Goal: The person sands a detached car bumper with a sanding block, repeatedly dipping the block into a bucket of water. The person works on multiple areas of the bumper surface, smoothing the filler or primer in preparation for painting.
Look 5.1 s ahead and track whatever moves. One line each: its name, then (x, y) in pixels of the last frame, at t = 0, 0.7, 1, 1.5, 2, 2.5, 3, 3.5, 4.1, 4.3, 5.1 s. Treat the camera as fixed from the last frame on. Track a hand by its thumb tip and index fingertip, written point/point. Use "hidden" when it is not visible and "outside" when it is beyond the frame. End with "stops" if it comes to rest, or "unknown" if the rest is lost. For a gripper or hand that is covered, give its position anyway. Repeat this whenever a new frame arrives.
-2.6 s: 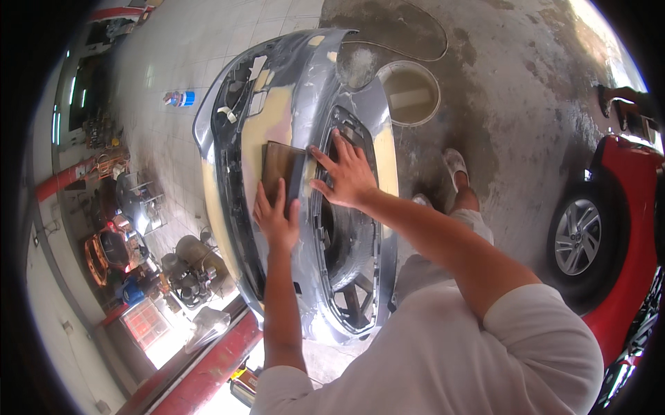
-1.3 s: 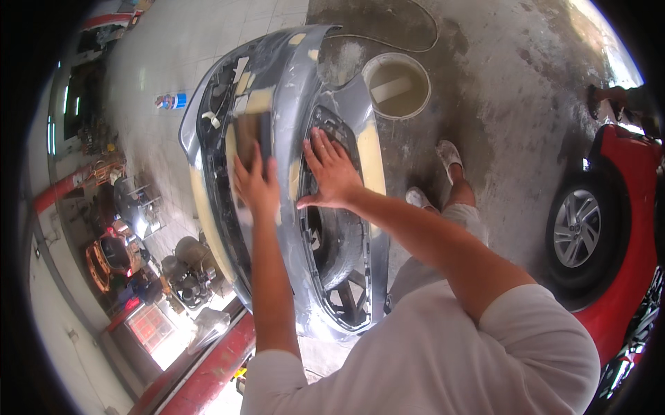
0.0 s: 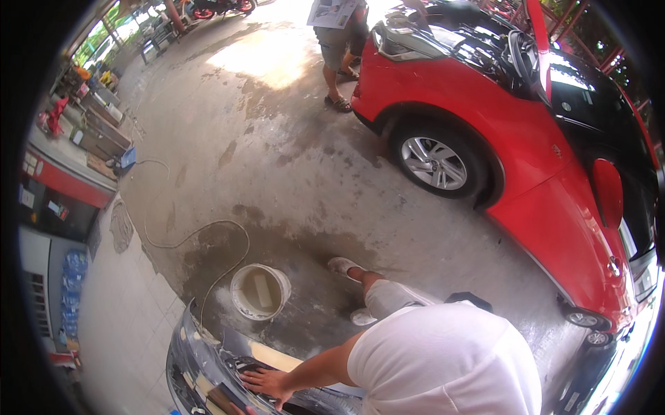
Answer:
dark sanding block with sandpaper: (226, 403) (200, 383) (250, 413) (256, 414) (247, 401) (246, 410) (257, 414) (261, 414) outside outside (263, 411)
left hand: (252, 411)/(235, 408) (216, 383)/(202, 381) (265, 412)/(246, 409) (271, 414)/(253, 410) (261, 402)/(244, 398) (261, 408)/(244, 405) (271, 413)/(254, 413) (275, 413)/(258, 413) outside/(260, 414) outside (278, 414)/(261, 410)

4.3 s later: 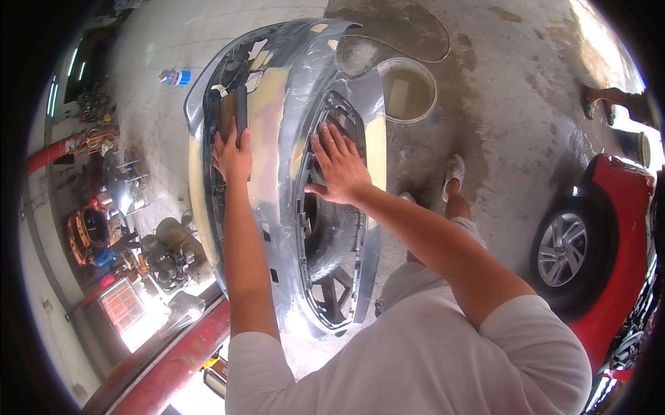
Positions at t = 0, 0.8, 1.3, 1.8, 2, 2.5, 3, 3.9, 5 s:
dark sanding block with sandpaper: (233, 124) (284, 161) (249, 152) (231, 142) (250, 158) (255, 147) (252, 134) (228, 128) (228, 137)
left hand: (250, 137)/(236, 123) (291, 181)/(283, 159) (258, 175)/(249, 155) (246, 161)/(237, 144) (256, 173)/(245, 157) (267, 168)/(258, 148) (261, 155)/(252, 136) (247, 140)/(236, 125) (248, 152)/(236, 138)

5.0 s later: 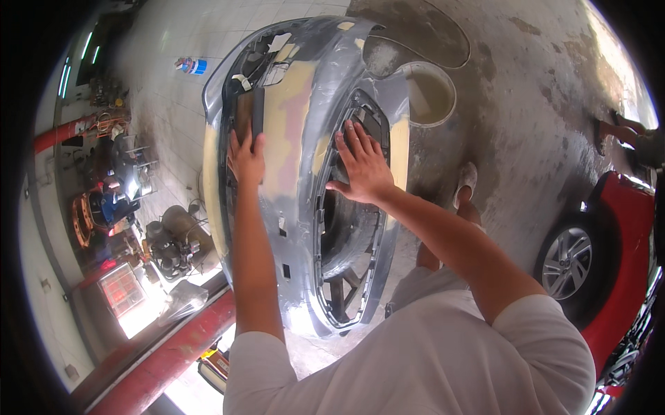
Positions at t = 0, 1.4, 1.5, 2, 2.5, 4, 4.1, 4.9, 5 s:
dark sanding block with sandpaper: (248, 127) (274, 133) (249, 105) (254, 102) (260, 94) (253, 100) (257, 99) (295, 177) (295, 135)
left hand: (268, 144)/(256, 128) (289, 152)/(278, 133) (266, 122)/(254, 109) (271, 118)/(259, 105) (276, 110)/(265, 97) (278, 117)/(268, 102) (277, 111)/(267, 97) (299, 203)/(300, 183) (299, 167)/(302, 145)

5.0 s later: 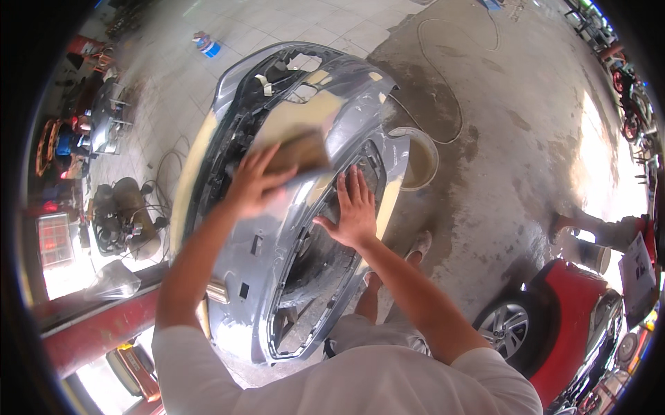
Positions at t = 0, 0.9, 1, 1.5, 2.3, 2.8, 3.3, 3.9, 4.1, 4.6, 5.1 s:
dark sanding block with sandpaper: (288, 161) (262, 180) (257, 198) (265, 187) (269, 205) (294, 136) (281, 150) (315, 93) (285, 157) (280, 167) (282, 196)
left hand: (281, 193)/(291, 172) (262, 208)/(263, 185) (257, 226)/(258, 204) (263, 218)/(264, 195) (282, 224)/(275, 204) (239, 228)/(224, 217) (229, 235)/(220, 226) (233, 219)/(230, 221) (227, 225)/(228, 227) (224, 227)/(228, 228) (223, 220)/(230, 224)
right hand: (316, 219)/(344, 173) (311, 217)/(338, 173) (313, 216)/(341, 173) (318, 213)/(345, 170) (292, 228)/(260, 188) (287, 154)/(283, 129) (276, 174)/(269, 150) (299, 104)/(308, 82) (274, 174)/(275, 146) (275, 185)/(273, 159) (284, 221)/(275, 200)

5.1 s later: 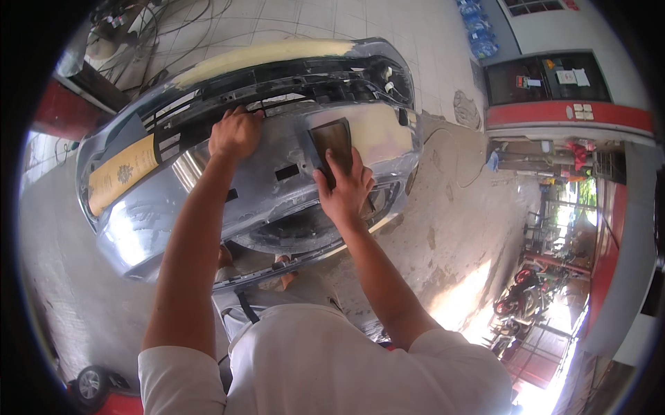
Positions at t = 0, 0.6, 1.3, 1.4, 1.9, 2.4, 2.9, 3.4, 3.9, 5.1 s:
dark sanding block with sandpaper: (337, 158) (333, 110) (341, 125) (369, 117) (321, 126) (350, 131) (347, 137) (349, 144) (332, 153) (412, 131)
right hand: (314, 174)/(326, 153) (313, 114)/(325, 98) (326, 137)/(335, 116) (349, 119)/(363, 106) (306, 140)/(317, 118) (333, 146)/(341, 124) (332, 156)/(341, 135) (333, 164)/(342, 142) (312, 172)/(323, 149) (398, 130)/(406, 121)

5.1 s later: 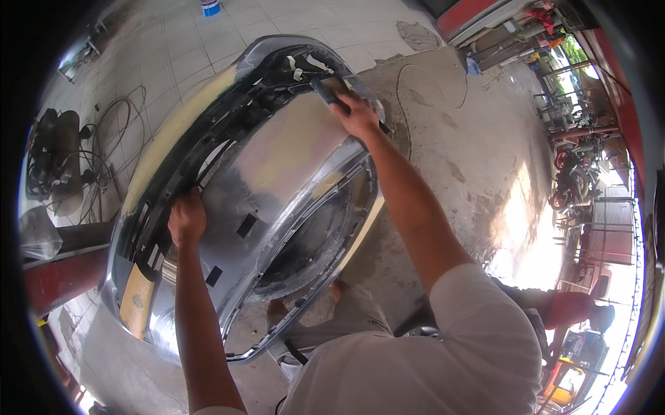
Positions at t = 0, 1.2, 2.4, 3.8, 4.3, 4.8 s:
dark sanding block with sandpaper: (343, 102) (259, 159) (268, 122) (341, 101) (305, 122) (409, 121)
left hand: (195, 189)/(190, 198) (191, 195)/(189, 207) (194, 187)/(192, 194) (193, 186)/(187, 193) (188, 193)/(182, 198) (263, 194)/(243, 161)
right hand: (327, 111)/(331, 97) (246, 180)/(246, 157) (252, 140)/(253, 119) (322, 108)/(329, 97) (286, 135)/(292, 116) (413, 109)/(409, 101)

